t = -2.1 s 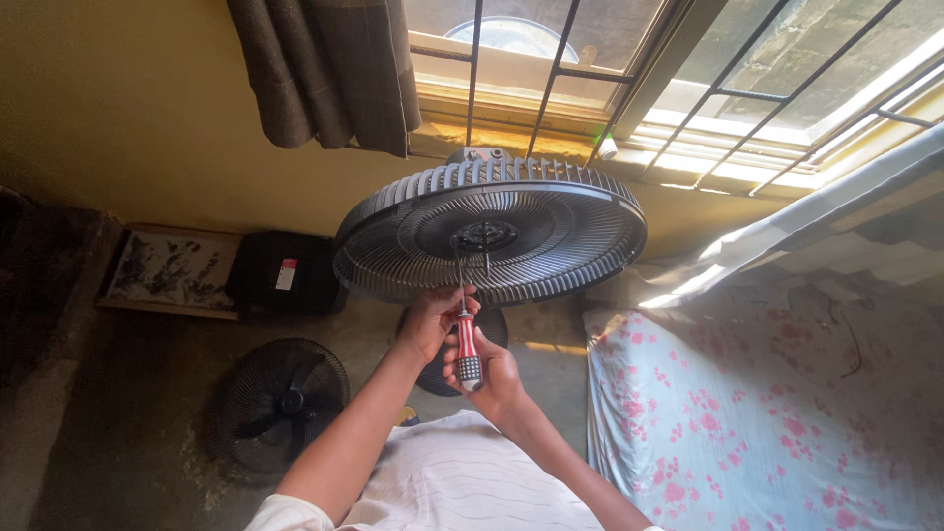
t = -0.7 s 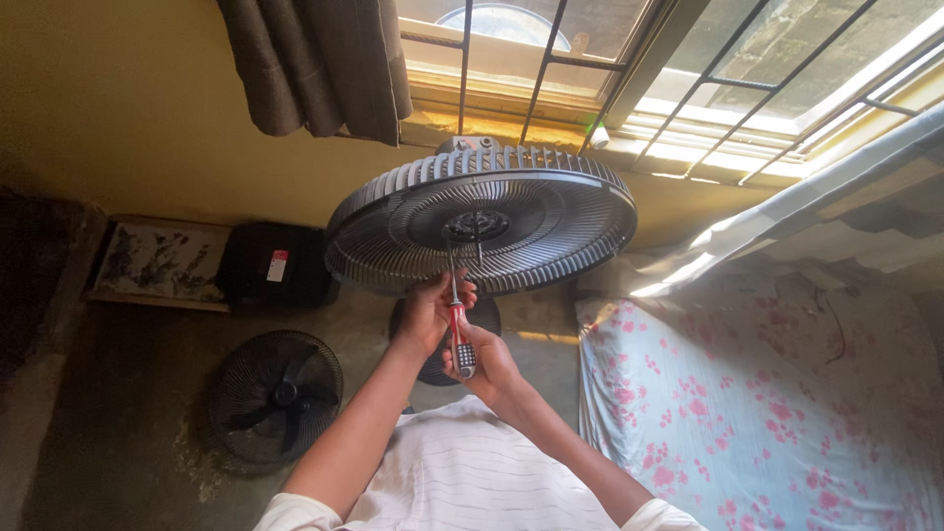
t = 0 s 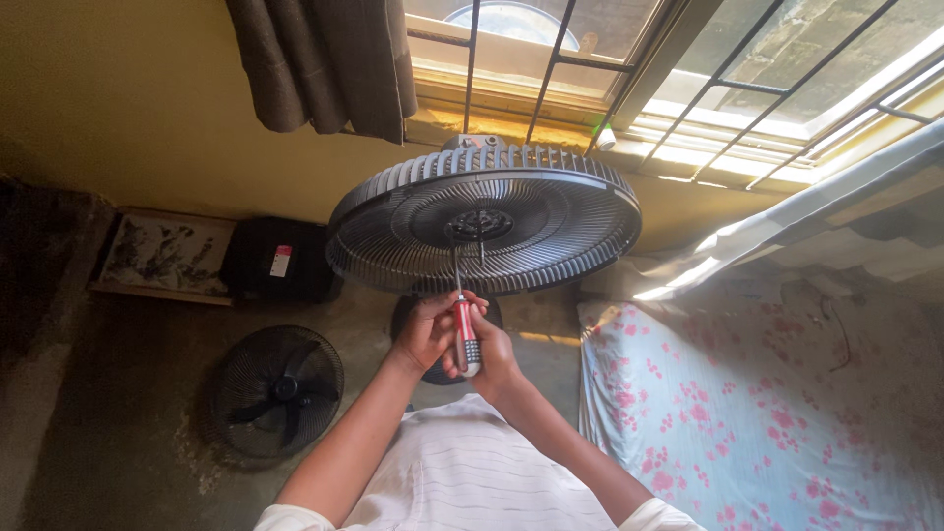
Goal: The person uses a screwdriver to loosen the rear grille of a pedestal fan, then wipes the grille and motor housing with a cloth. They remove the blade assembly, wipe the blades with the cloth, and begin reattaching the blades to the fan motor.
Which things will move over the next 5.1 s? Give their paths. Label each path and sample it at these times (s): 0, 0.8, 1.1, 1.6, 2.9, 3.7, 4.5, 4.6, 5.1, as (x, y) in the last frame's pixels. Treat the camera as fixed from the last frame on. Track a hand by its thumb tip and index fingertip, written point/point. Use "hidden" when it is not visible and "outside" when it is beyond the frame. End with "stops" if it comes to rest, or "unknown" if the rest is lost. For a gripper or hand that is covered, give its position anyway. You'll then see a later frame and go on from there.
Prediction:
red-and-white-handled screwdriver: (463, 320) (440, 330) (446, 326) (439, 325) (437, 320) (441, 313) (422, 311) stops
left hand: (449, 293)/(466, 302) (439, 310)/(453, 318) (434, 310)/(471, 324) (429, 313)/(448, 336) (422, 319)/(450, 318) (439, 312)/(448, 323) (411, 315)/(417, 314) (401, 315)/(426, 312) (428, 315)/(425, 316)
right hand: (476, 308)/(448, 326) (441, 358)/(446, 352) (449, 347)/(441, 347) (502, 254)/(485, 273) (485, 259)/(482, 278) (479, 258)/(479, 276) (477, 257)/(483, 273) (481, 258)/(479, 269) (479, 256)/(484, 276)

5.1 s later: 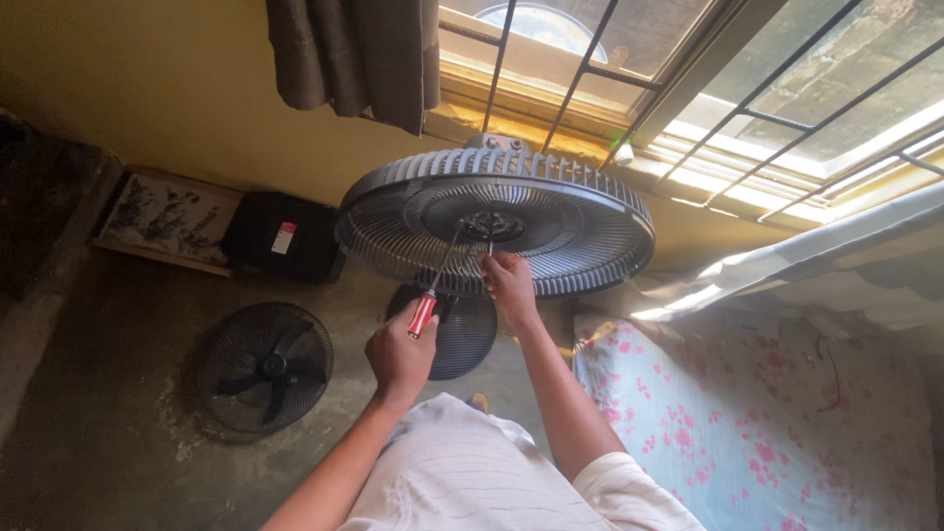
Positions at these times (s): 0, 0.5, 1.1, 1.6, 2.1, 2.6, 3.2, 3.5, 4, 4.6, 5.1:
red-and-white-handled screwdriver: (425, 307) (440, 312) (439, 312) (444, 313) (446, 314) (430, 301) (453, 307) (455, 310) (448, 317) stops
left hand: (425, 308)/(422, 308) (434, 302)/(458, 312) (432, 302)/(460, 313) (432, 308)/(459, 316) (441, 307)/(455, 321) (441, 305)/(445, 327) (468, 309)/(466, 322) (441, 298)/(471, 308) (449, 299)/(461, 318) stops

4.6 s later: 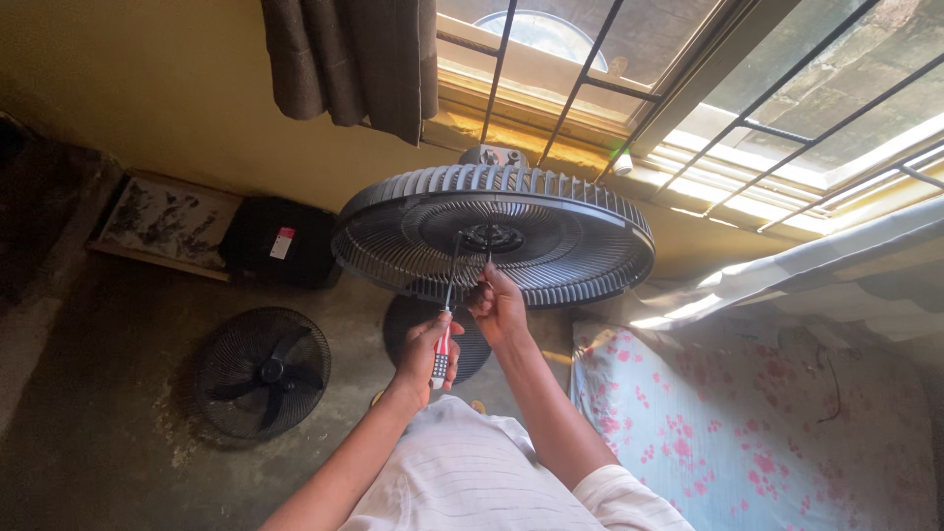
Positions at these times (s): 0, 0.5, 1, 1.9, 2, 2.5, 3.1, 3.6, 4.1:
red-and-white-handled screwdriver: (444, 329) (442, 331) (445, 331) (436, 323) (437, 314) (476, 329) (712, 219) (571, 151) (551, 143)
left hand: (445, 315)/(457, 334) (443, 314)/(460, 329) (445, 313)/(460, 330) (464, 340)/(448, 350) (462, 324)/(454, 332) (495, 331)/(502, 304) (505, 367)/(504, 359) (465, 373)/(468, 366) (455, 378)/(460, 376)
right hand: (493, 262)/(486, 277) (497, 267)/(484, 279) (497, 268)/(480, 275) (498, 276)/(485, 281) (495, 272)/(484, 281) (477, 356)/(478, 325) (704, 248)/(712, 231) (579, 172)/(580, 167) (551, 162)/(556, 144)

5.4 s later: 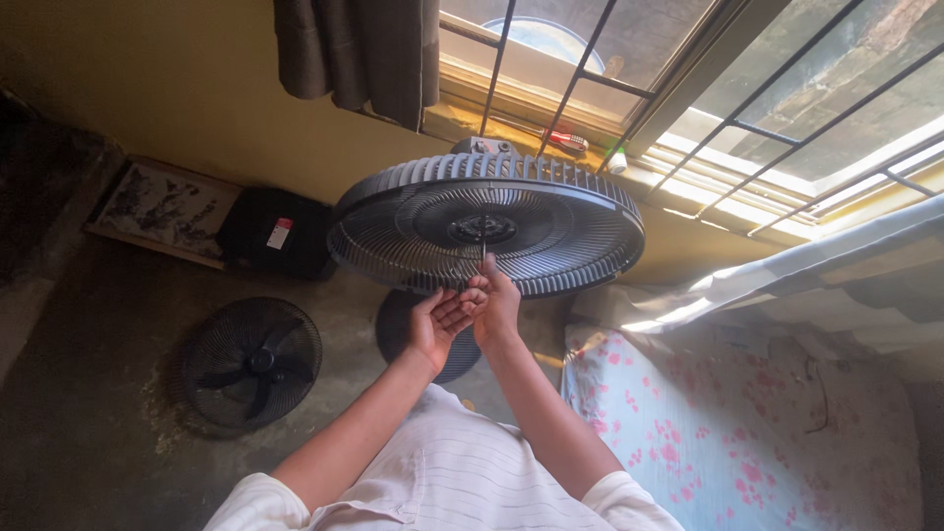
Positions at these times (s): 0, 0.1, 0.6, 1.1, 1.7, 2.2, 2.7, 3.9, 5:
checkered cloth: outside outside outside outside outside outside (470, 167) (562, 262) (527, 460)
left hand: (438, 287)/(452, 292) (443, 284)/(457, 288) (456, 260)/(473, 266) (446, 273)/(468, 277) (402, 296)/(427, 295) (343, 255)/(346, 257) (422, 186)/(437, 172) (440, 285)/(434, 275) (470, 227)/(467, 240)
right hand: (490, 263)/(481, 272) (489, 258)/(487, 268) (494, 256)/(477, 265) (489, 260)/(478, 274) outside outside (489, 208)/(498, 166) (546, 256)/(606, 260) (540, 450)/(557, 437)

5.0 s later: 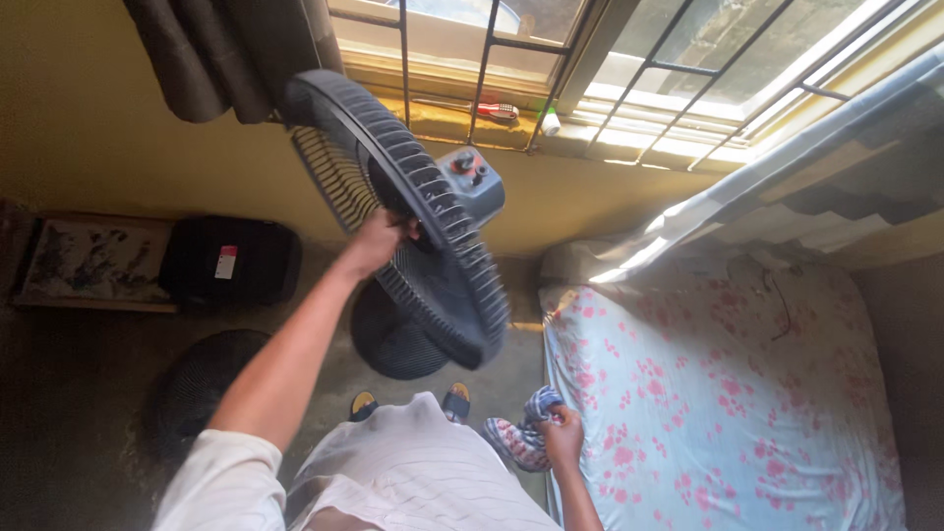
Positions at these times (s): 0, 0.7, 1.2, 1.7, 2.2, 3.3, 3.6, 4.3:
grey pedestal fan: (417, 221) (390, 223) (373, 218) (363, 222) (364, 227) (343, 239) (350, 243) (360, 248)
checkered cloth: (525, 432) (506, 255) (424, 273) (446, 318) (462, 263) (409, 226) (410, 245) (425, 228)
left hand: (418, 220)/(418, 235) (360, 203)/(369, 209) (341, 216)/(346, 220) (334, 244)/(342, 245) (340, 242)/(350, 242) (343, 268)/(356, 266) (342, 250)/(354, 245) (333, 274)/(347, 266)
right hand: (535, 420)/(549, 404) (514, 265)/(551, 227) (416, 320)/(411, 302) (447, 252)/(453, 233) (485, 224)/(497, 204) (377, 243)/(360, 197) (365, 192)/(383, 183) (413, 190)/(403, 194)

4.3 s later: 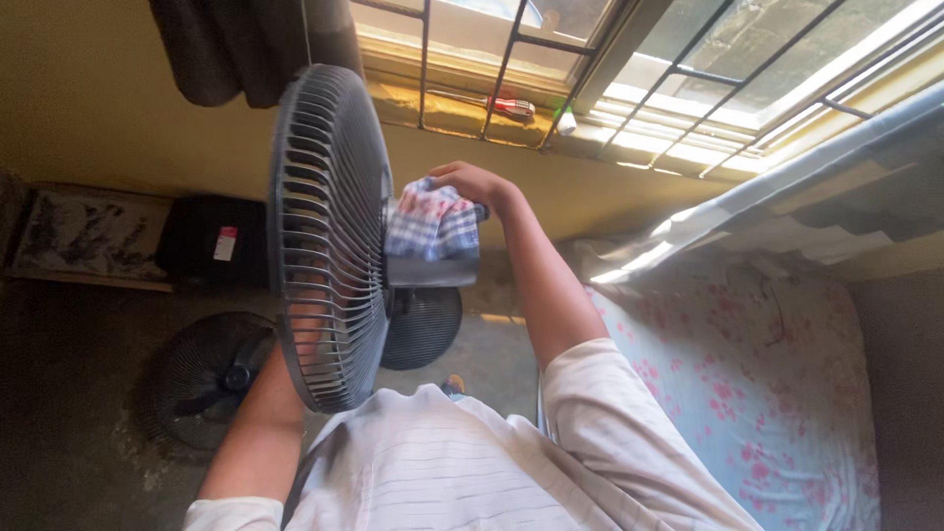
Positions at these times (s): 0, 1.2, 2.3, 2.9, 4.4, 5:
grey pedestal fan: (372, 243) (394, 240) (385, 269) (380, 243) (409, 197) (411, 200)
checkered cloth: (434, 223) (508, 310) (487, 261) (479, 284) (446, 284) (430, 285)
left hand: (339, 265)/(354, 257) (368, 224)/(388, 220) (378, 369)/(377, 333) (371, 280)/(382, 269) (397, 212)/(384, 204) (398, 231)/(373, 194)
right hand: (424, 184)/(413, 186) (487, 267)/(471, 266) (476, 225)/(461, 228) (446, 253)/(434, 260) (454, 250)/(454, 235) (465, 250)/(455, 237)

